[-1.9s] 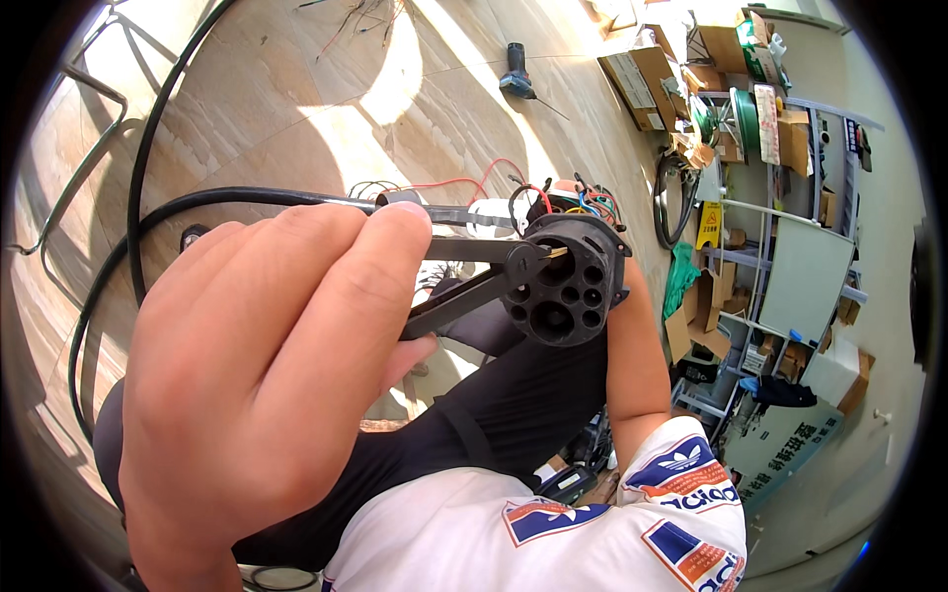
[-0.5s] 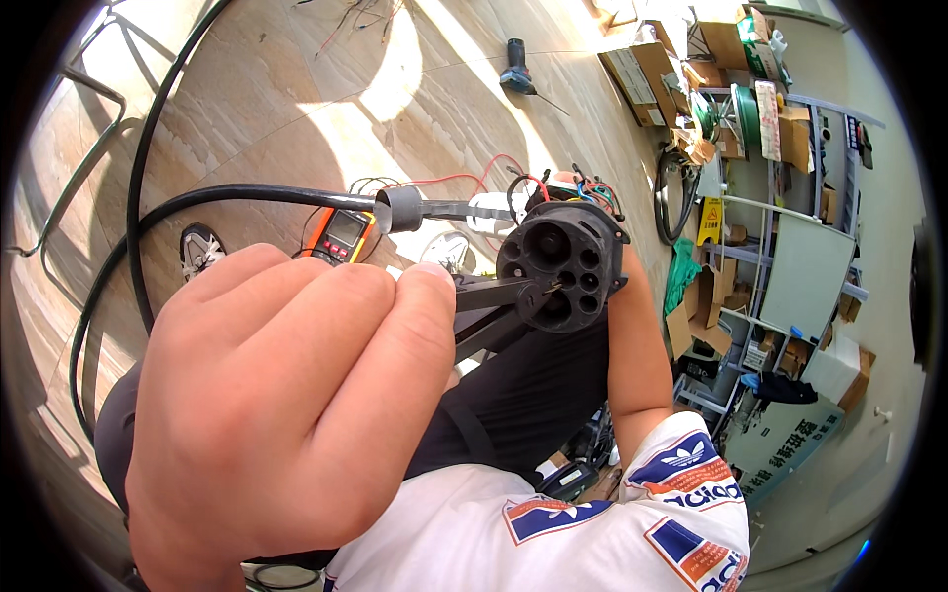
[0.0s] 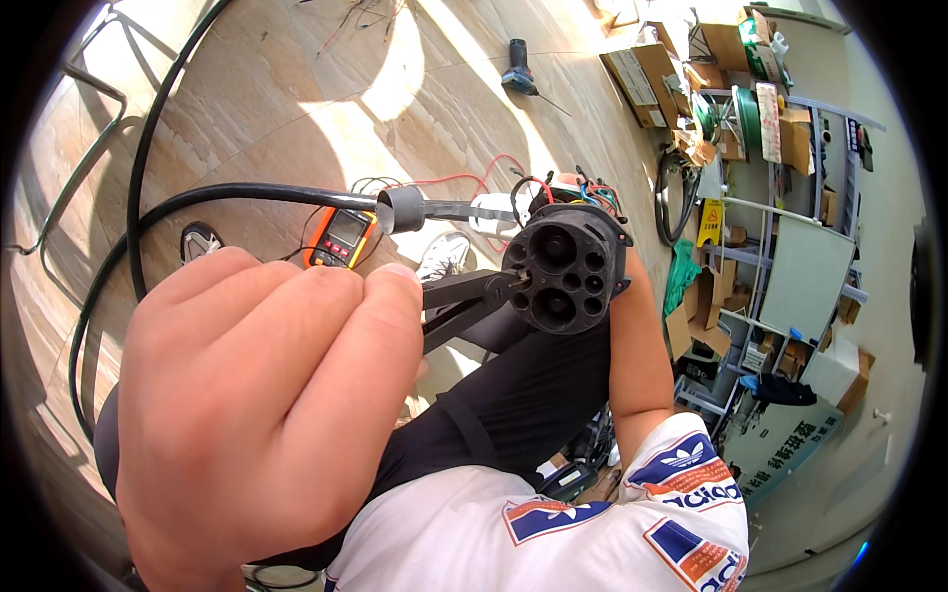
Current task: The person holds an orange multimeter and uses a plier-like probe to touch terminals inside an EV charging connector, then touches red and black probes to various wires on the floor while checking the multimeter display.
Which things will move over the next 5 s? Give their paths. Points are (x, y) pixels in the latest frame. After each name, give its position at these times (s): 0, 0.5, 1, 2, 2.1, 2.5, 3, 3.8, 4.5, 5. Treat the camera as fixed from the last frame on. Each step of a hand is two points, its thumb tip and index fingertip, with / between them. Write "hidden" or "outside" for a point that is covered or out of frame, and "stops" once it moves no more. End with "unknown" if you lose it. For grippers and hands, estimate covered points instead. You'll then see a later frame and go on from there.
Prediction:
EV charging connector with white handle: (567, 265) (572, 263) (578, 263) (578, 259) (580, 259) (576, 256) (539, 193) (497, 115) (475, 140) (490, 125)
black plier-like test clip: (467, 299) (456, 293) (483, 273) (500, 263) (504, 263) (504, 260) (424, 170) hidden hidden hidden
left hand: (394, 375)/(396, 281) (359, 375)/(369, 284) (359, 362)/(386, 273) (371, 359)/(394, 259) (377, 355)/(399, 260) (389, 346)/(412, 259) (328, 271)/(388, 130) (333, 281)/(319, 288) stops
right hand: (551, 234)/(545, 192) (560, 235)/(550, 187) (566, 241)/(551, 187) (559, 227)/(546, 194) (560, 228)/(547, 196) (559, 229)/(546, 194) (530, 234)/(537, 176) (512, 120)/(506, 96) (522, 128)/(509, 103) (518, 124)/(509, 97)

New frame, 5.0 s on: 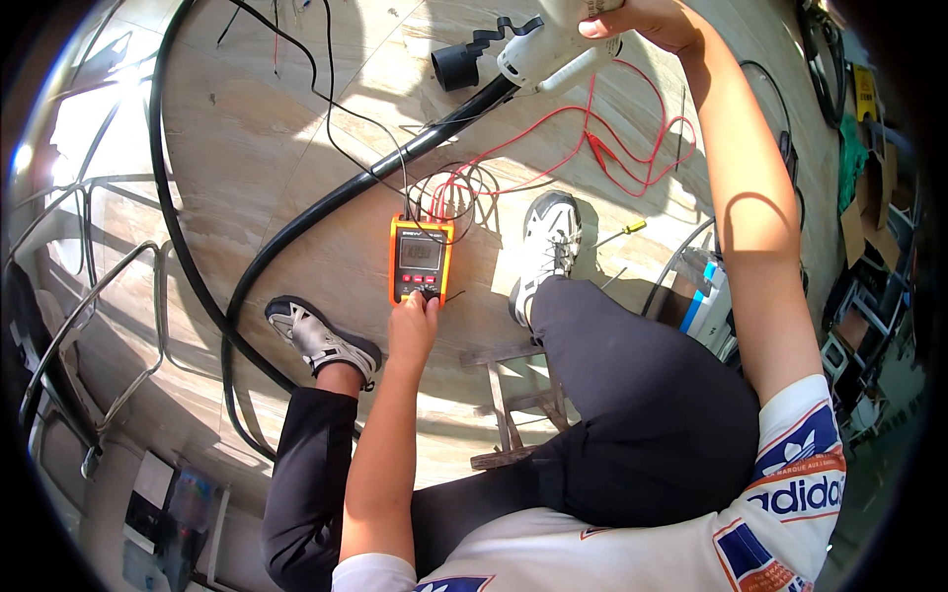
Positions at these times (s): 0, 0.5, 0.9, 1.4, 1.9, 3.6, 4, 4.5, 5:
EV charging connector with white handle: (560, 33) (559, 7) outside outside (536, 5) stops
red plier-like test clip: (600, 151) (600, 151) (600, 151) (600, 151) (600, 151) (600, 151) (598, 153) (290, 56) (273, 67)
thin red wire with black sleeve: (275, 44) (275, 44) (275, 44) (275, 44) (275, 44) (241, 59) (256, 41) (258, 23) (252, 34)
left hand: (435, 300)/(422, 309) (430, 231)/(423, 234) (576, 178)/(581, 148) (579, 164)/(579, 161) (491, 76)/(487, 75) (256, 104)/(261, 105) (264, 86)/(270, 85) (261, 58)/(268, 60) (255, 66)/(263, 67)
right hand: (592, 35)/outside (574, 12)/outside outside outside outside (637, 188)/(641, 169) (599, 180)/(603, 156) (322, 80)/(330, 73) (298, 81)/(304, 75)

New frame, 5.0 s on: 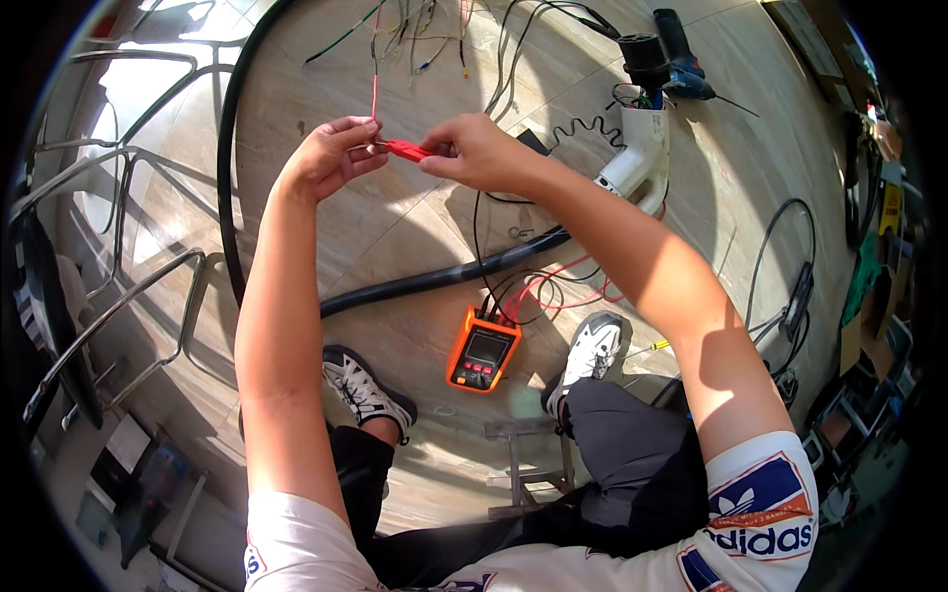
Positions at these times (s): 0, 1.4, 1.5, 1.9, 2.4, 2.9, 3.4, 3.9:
EV charging connector with white handle: (643, 133) (643, 133) (643, 133) (643, 133) (641, 141) (639, 136) (700, 146) (735, 180)
black plier-like test clip: (600, 25) (600, 25) (600, 25) (567, 19) (517, 15) (495, 72) (667, 78) hidden
red plier-like test clip: (407, 151) (419, 170) stops
left hand: (372, 123)/(377, 124) (535, 78)/(528, 63) (568, 67)/(569, 46) (564, 39)/(587, 25) (480, 34)/(472, 14) (468, 94)/(475, 60) (605, 83)/(642, 49) (691, 155)/(708, 138)
right hand: (424, 169)/(425, 156) (655, 128)/(659, 137) (651, 135)/(662, 142) (639, 137)/(655, 138) (655, 113)/(669, 112) (610, 69)/(633, 44) (671, 131)/(700, 77) (700, 188)/(739, 134)

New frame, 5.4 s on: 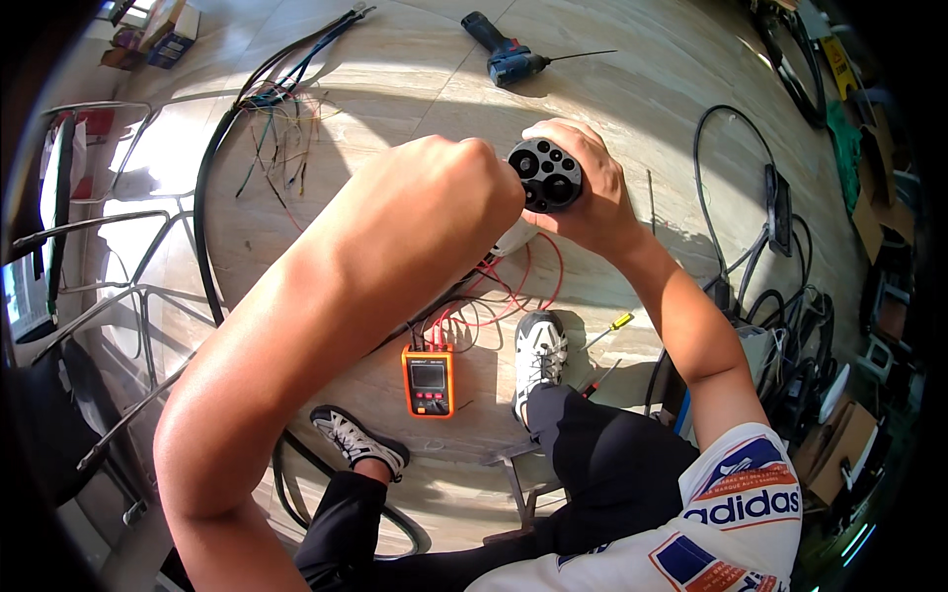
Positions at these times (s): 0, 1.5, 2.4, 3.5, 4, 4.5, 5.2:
EV charging connector with white handle: (539, 185) (523, 226) (519, 243) stops
left hand: (456, 213)/(462, 196) (422, 409)/(406, 393) (390, 574)/(374, 551) (463, 566)/(449, 557) stops
right hand: (525, 203)/(536, 132) (526, 195)/(552, 120) (538, 167)/(543, 123) (534, 164)/(533, 110) stops

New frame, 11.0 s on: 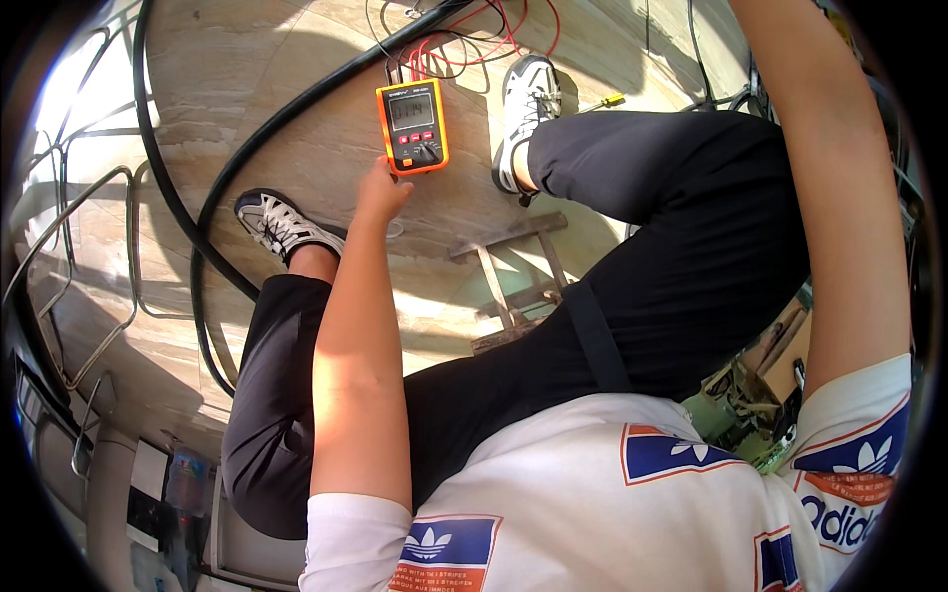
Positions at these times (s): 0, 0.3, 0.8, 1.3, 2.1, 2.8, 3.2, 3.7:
left hand: (408, 189)/(391, 163) (388, 194)/(378, 166) (443, 398)/(429, 351) (553, 350)/(554, 325) (563, 325)/(563, 293) (566, 319)/(560, 291) (562, 323)/(558, 292) (565, 310)/(561, 285)

